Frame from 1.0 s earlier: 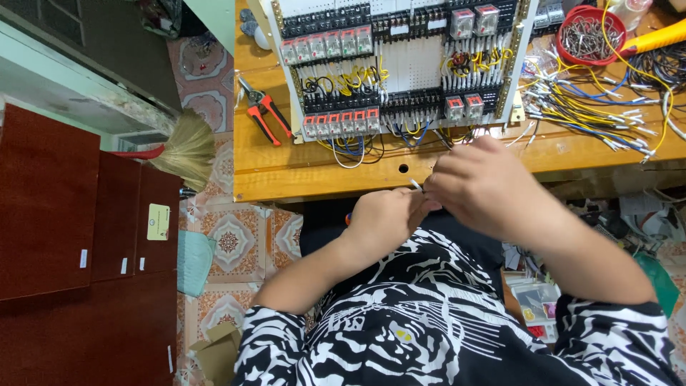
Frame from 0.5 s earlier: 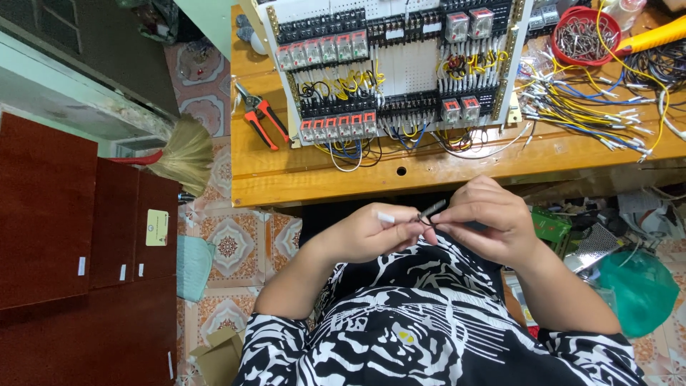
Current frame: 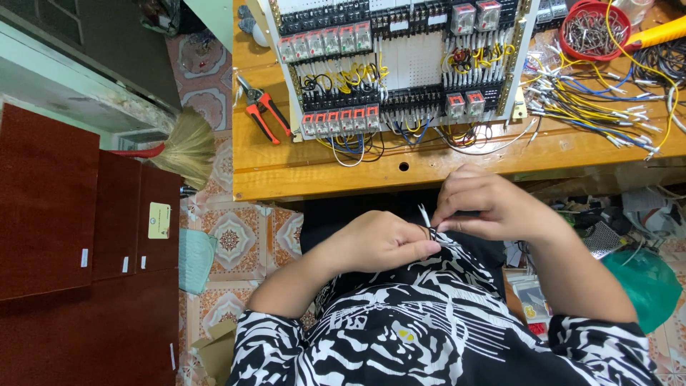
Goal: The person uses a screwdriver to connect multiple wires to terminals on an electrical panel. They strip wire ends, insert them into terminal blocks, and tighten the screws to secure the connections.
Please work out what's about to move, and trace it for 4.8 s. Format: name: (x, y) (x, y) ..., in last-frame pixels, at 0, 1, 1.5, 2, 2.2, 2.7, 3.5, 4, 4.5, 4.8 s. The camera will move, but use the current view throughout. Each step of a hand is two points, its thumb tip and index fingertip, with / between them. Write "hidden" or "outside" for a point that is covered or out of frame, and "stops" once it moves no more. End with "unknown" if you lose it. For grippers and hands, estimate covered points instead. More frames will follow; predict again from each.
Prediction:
screwdriver with orange and blue handle: hidden hidden hidden (399, 236) (398, 236) (389, 219) (373, 188) (375, 179) stops
short black wire with white end sleeves: (432, 231) (421, 232) (420, 213) (417, 215) (418, 213) (417, 214) (423, 173) (417, 151) (408, 149) (410, 140)
left hand: (435, 237)/(423, 255) (429, 243)/(415, 257) (421, 225)/(412, 229) (415, 205)/(410, 242) (414, 207)/(410, 237) (413, 207)/(417, 202) (408, 178)/(413, 162) (411, 163)/(411, 160) (402, 165)/(405, 161) (400, 159)/(403, 158)
right hand: (434, 224)/(436, 224) (430, 239)/(430, 240) (436, 215)/(436, 215) (434, 213)/(423, 211) (431, 217)/(421, 215) (426, 221)/(418, 220) (433, 164)/(437, 159) (415, 168)/(406, 152) (405, 159)/(406, 154) (401, 154)/(402, 153)

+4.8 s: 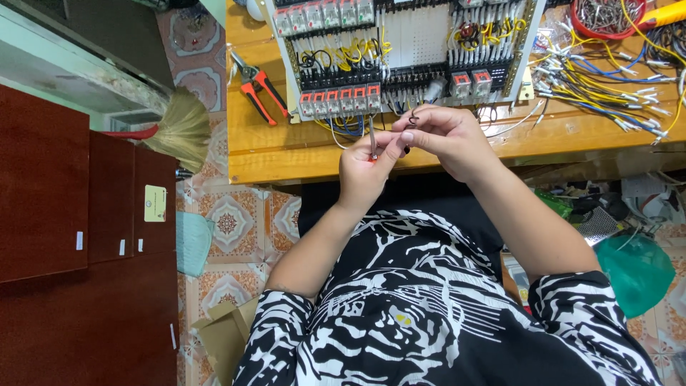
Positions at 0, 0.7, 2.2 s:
screwdriver with orange and blue handle: (373, 157) (377, 166) (384, 207)
short black wire with white end sleeves: (413, 119) (426, 57) (399, 48)
left hand: (402, 139)/(406, 139) (398, 149)/(405, 142) (402, 211)/(406, 198)
right hand: (403, 134)/(405, 133) (408, 76)/(407, 73) (394, 58)/(399, 55)

